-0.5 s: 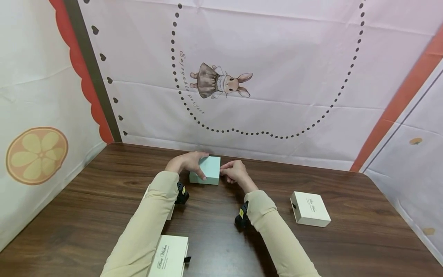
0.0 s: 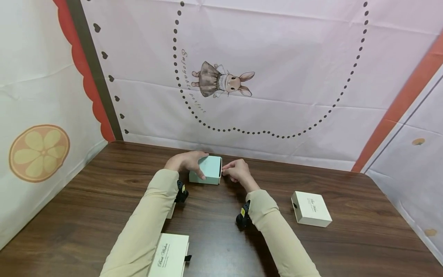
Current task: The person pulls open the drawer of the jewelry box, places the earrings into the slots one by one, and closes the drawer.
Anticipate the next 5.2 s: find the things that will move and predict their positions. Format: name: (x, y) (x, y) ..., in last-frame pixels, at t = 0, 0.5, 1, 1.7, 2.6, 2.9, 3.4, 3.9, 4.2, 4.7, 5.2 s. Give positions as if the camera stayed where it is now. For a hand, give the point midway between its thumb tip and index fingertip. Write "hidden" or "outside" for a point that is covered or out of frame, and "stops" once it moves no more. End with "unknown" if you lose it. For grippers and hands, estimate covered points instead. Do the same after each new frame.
small silver stud earring: hidden hidden hidden hidden (240, 179) (240, 178) (240, 172) (242, 167) (239, 164) (234, 165) (229, 167)
right hand: (220, 172) (228, 172) (234, 172) (236, 173) (237, 176) (237, 177) (239, 169) (240, 165) (237, 163) (230, 163) (225, 166)

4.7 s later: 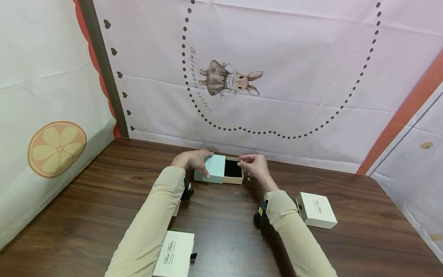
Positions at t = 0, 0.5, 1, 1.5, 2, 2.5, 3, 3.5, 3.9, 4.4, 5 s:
small silver stud earring: (239, 164) (234, 166) stops
right hand: (236, 162) (230, 165) (228, 166) (227, 167) (226, 167) (227, 164) (229, 167) (231, 164) (241, 161) (246, 173) (247, 181)

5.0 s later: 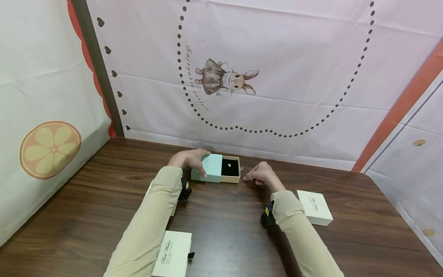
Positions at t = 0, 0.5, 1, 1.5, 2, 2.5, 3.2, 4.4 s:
small silver stud earring: (244, 179) (245, 179) (242, 179) (245, 177) (243, 175) (244, 170) (234, 168) (227, 171)
right hand: (244, 180) (244, 179) (243, 180) (243, 176) (242, 174) (242, 169) (232, 166) (224, 171)

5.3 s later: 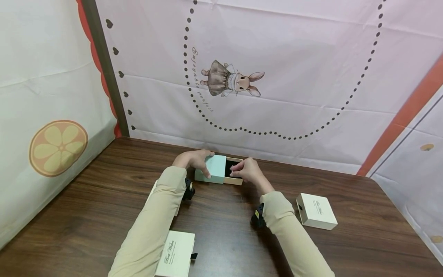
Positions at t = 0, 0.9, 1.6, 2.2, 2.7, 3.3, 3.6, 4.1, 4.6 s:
right hand: (228, 173) (237, 166) (242, 170) (239, 169) (235, 169) (232, 169) (230, 169) (226, 168) (223, 168)

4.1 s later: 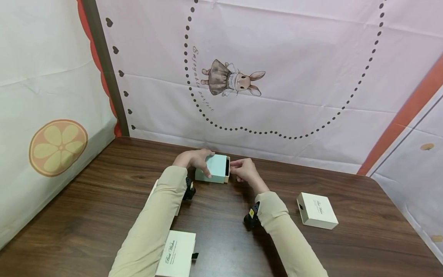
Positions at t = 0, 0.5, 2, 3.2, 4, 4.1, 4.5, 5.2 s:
left hand: (211, 165) (211, 165) (221, 162) (285, 187) (297, 206) (298, 208) (297, 208) (292, 208)
right hand: (227, 168) (224, 168) (250, 162) (310, 183) (322, 203) (322, 204) (323, 208) (323, 208)

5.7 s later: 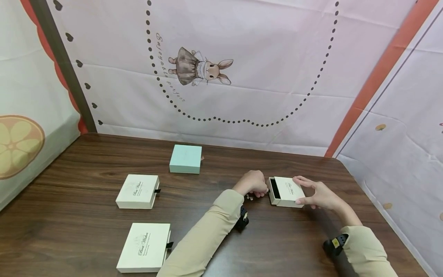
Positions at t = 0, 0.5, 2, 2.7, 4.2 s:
small pearl stud earring: (248, 197) (248, 197) hidden (250, 191) (267, 180)
left hand: (262, 193) (259, 194) (251, 198) (247, 183) (267, 178)

